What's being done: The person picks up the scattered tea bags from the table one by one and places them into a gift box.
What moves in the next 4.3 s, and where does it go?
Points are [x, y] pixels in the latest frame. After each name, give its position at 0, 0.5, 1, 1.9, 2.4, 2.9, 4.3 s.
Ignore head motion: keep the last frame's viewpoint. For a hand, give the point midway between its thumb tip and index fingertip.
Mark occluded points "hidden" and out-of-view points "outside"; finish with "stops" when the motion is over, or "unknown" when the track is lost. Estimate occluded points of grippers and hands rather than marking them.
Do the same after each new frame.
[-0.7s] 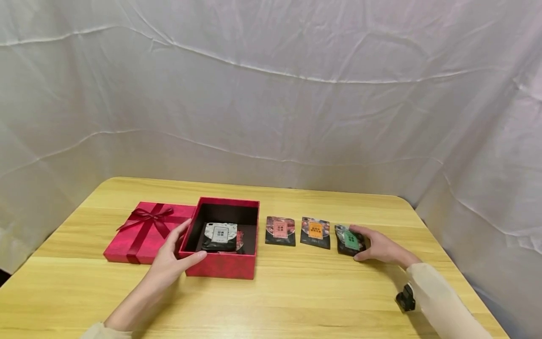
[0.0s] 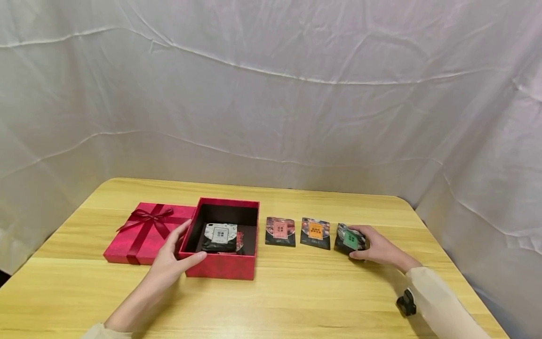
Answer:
green-label tea bag: [350, 240] [348, 237] [340, 239] [320, 242] [309, 244] [303, 243] [278, 223]
right hand: [351, 240] [348, 237] [342, 237] [322, 241] [312, 244] [305, 242] [281, 217]

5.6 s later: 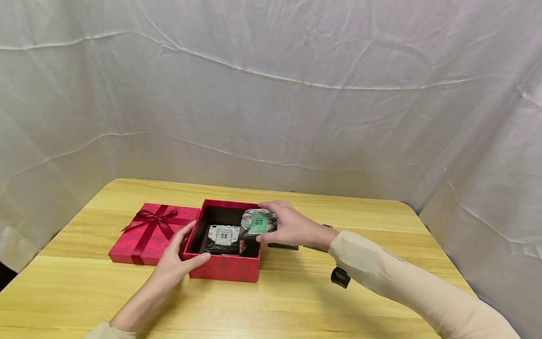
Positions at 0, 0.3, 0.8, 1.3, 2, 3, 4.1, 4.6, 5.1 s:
green-label tea bag: [258, 224] [252, 226] [242, 229] [234, 231] [233, 244] stops
right hand: [259, 221] [253, 223] [243, 226] [233, 227] [229, 225] [302, 205] [325, 237] [324, 238] [321, 239]

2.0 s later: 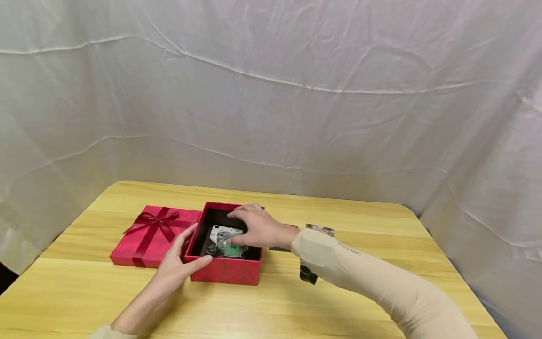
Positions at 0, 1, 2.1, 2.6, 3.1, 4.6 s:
orange-label tea bag: [320, 231] [320, 231] [319, 239] [319, 239] [316, 241] [312, 241]
right hand: [230, 227] [303, 208] [326, 240] [324, 241] [322, 242] [319, 242]

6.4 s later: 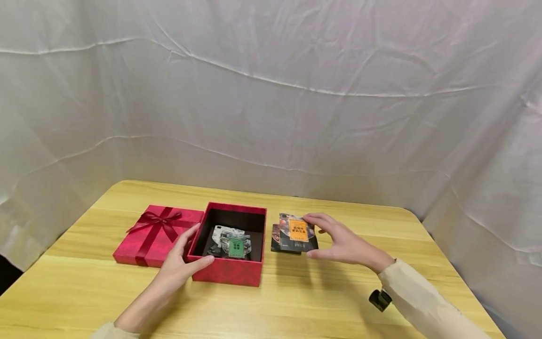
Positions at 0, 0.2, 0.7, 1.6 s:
orange-label tea bag: [298, 233] [292, 232] [275, 231] [252, 222]
right hand: [305, 234] [298, 233] [284, 233] [261, 223]

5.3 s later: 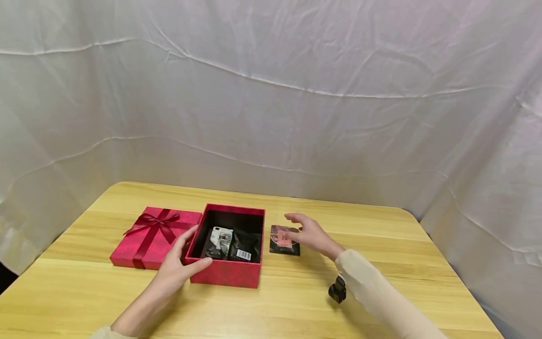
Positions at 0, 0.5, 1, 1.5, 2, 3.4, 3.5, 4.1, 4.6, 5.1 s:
pink-label tea bag: [285, 240] [285, 240] [284, 239] [284, 239] [286, 238] [292, 236] [292, 236] [288, 235] [267, 234] [247, 230]
right hand: [286, 224] [292, 232] [290, 239] [290, 241] [293, 237] [301, 232] [302, 232] [299, 233] [278, 230] [257, 224]

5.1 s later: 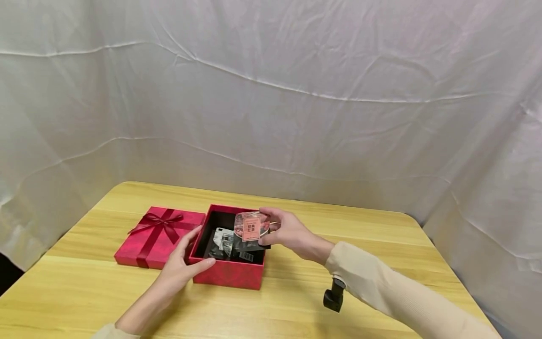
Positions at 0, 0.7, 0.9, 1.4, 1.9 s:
pink-label tea bag: [251, 231] [231, 229] [230, 228] [228, 234] [240, 241]
right hand: [260, 225] [238, 223] [236, 223] [233, 226] [246, 214]

